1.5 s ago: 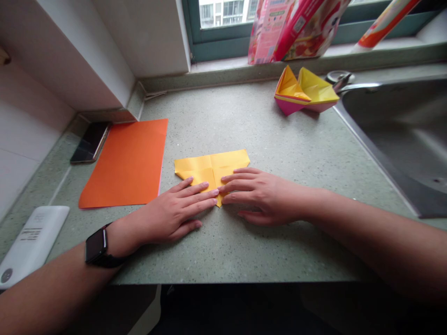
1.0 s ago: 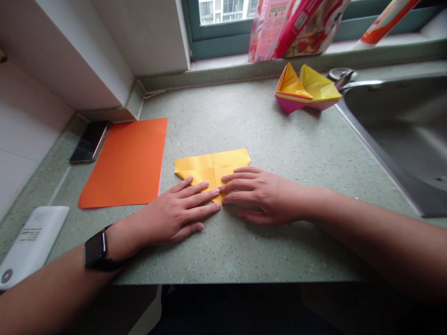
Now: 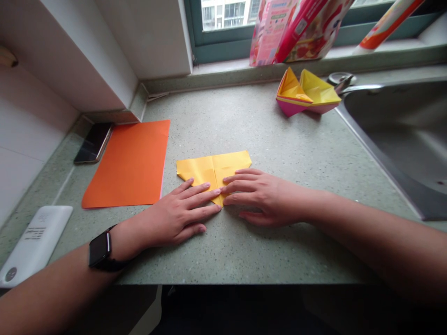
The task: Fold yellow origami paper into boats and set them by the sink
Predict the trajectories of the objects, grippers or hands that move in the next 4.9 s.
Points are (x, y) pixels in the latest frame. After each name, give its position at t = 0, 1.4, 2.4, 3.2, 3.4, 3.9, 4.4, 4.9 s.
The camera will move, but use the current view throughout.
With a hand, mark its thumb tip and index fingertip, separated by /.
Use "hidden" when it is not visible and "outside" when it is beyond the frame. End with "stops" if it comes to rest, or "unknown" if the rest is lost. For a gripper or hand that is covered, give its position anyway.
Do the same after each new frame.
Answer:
left hand: (205, 228)/(221, 211) (206, 214)/(215, 204) (212, 219)/(221, 200) (207, 226)/(221, 210) (208, 229)/(222, 211) (208, 224)/(220, 209) (196, 203)/(205, 200) (172, 176)/(174, 177)
right hand: (239, 215)/(223, 209) (223, 202)/(214, 190) stops

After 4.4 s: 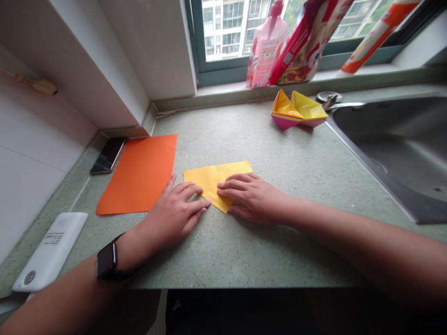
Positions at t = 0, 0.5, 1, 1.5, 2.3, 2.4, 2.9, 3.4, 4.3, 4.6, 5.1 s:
yellow origami paper being folded: (219, 180) (219, 180) (219, 180) (219, 180) (219, 180) (219, 180) (219, 180) (219, 180) (217, 182) (222, 177) (234, 184)
left hand: (202, 209)/(210, 207) (180, 184)/(181, 185) (216, 228)/(229, 216) (218, 234)/(229, 217) (218, 234)/(228, 218) (218, 233)/(229, 218) (212, 226)/(225, 212) (191, 193)/(193, 187) (223, 232)/(229, 218) (218, 213)/(220, 212) (213, 199)/(220, 195)
right hand: (228, 209)/(215, 197) (229, 209)/(215, 197) (234, 208)/(218, 198) (236, 214)/(229, 216) (257, 162)/(255, 167) (249, 171)/(241, 172) (234, 211)/(221, 200) (234, 206)/(220, 200) (226, 192)/(218, 178) (231, 182)/(226, 174) (244, 177)/(235, 173)

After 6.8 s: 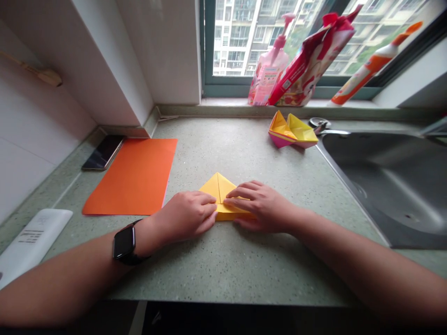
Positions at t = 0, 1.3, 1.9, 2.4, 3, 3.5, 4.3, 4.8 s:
left hand: (214, 213)/(215, 215) (206, 203)/(214, 204) (205, 198)/(218, 192) (206, 197)/(215, 193) (225, 225)/(231, 202) (223, 225)/(230, 200) (226, 227)/(231, 200) (227, 226)/(229, 195)
right hand: (235, 218)/(224, 207) (238, 202)/(238, 207) (237, 196)/(240, 196) (238, 194)/(241, 195) (238, 193)/(241, 195) (239, 193)/(240, 194) (244, 188)/(247, 190) (237, 207)/(231, 200)

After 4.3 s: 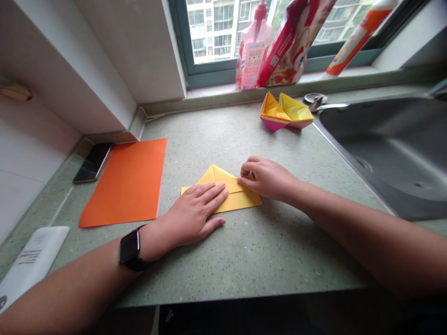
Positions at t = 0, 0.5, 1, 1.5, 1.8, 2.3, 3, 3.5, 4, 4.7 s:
left hand: (225, 222)/(228, 194) (226, 221)/(225, 189) (225, 222)/(224, 191) (225, 221)/(224, 191) (227, 217)/(227, 191) (215, 210)/(210, 201) (192, 209)/(188, 212) (175, 211)/(177, 209) (217, 215)/(221, 195) (218, 215)/(222, 194)
right hand: (240, 179)/(243, 181) (235, 201)/(228, 194) (253, 201)/(240, 187) (258, 189)/(249, 175) (241, 198)/(233, 191) (244, 199)/(233, 189) (247, 200)/(232, 187) (246, 198)/(231, 186) (240, 196)/(231, 188) (238, 201)/(227, 192)

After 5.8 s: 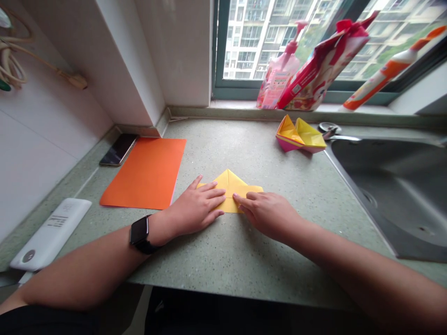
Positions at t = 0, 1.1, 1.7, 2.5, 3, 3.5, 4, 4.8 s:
yellow origami paper being folded: (228, 194) (228, 194) (228, 194) (228, 193) (231, 198) (230, 192) (210, 170) (223, 198)
left hand: (222, 212)/(227, 203) (214, 217)/(219, 204) (212, 207)/(214, 205) (205, 191)/(209, 184) (208, 188)/(204, 164) (207, 182)/(204, 168) (189, 162)/(182, 155) (216, 213)/(224, 195)
right hand: (243, 205)/(236, 202) (250, 210)/(241, 199) (241, 209)/(236, 192) (240, 199)/(236, 188) (242, 196)/(235, 195) (250, 195)/(239, 191) (249, 190)/(252, 163) (236, 204)/(227, 193)

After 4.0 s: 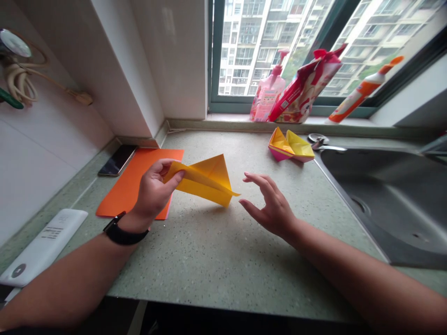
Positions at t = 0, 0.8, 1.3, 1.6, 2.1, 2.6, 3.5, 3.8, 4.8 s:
yellow origami paper being folded: (206, 180) (219, 206) (225, 213) (223, 213) (224, 207) (225, 202) (224, 200) stops
left hand: (185, 172)/(179, 166) (212, 222)/(220, 204) (211, 214)/(218, 204) (214, 217)/(217, 200) (218, 221)/(221, 222) (222, 235)/(226, 215) (204, 208)/(205, 214) (208, 204)/(204, 206) (240, 253)/(240, 214)
right hand: (243, 199)/(244, 172) (232, 213)/(223, 201) (240, 202)/(225, 200) (228, 220)/(223, 208) (228, 229)/(222, 210) (233, 222)/(224, 219) (238, 211)/(240, 217) (237, 208)/(242, 213) (236, 203)/(242, 209)

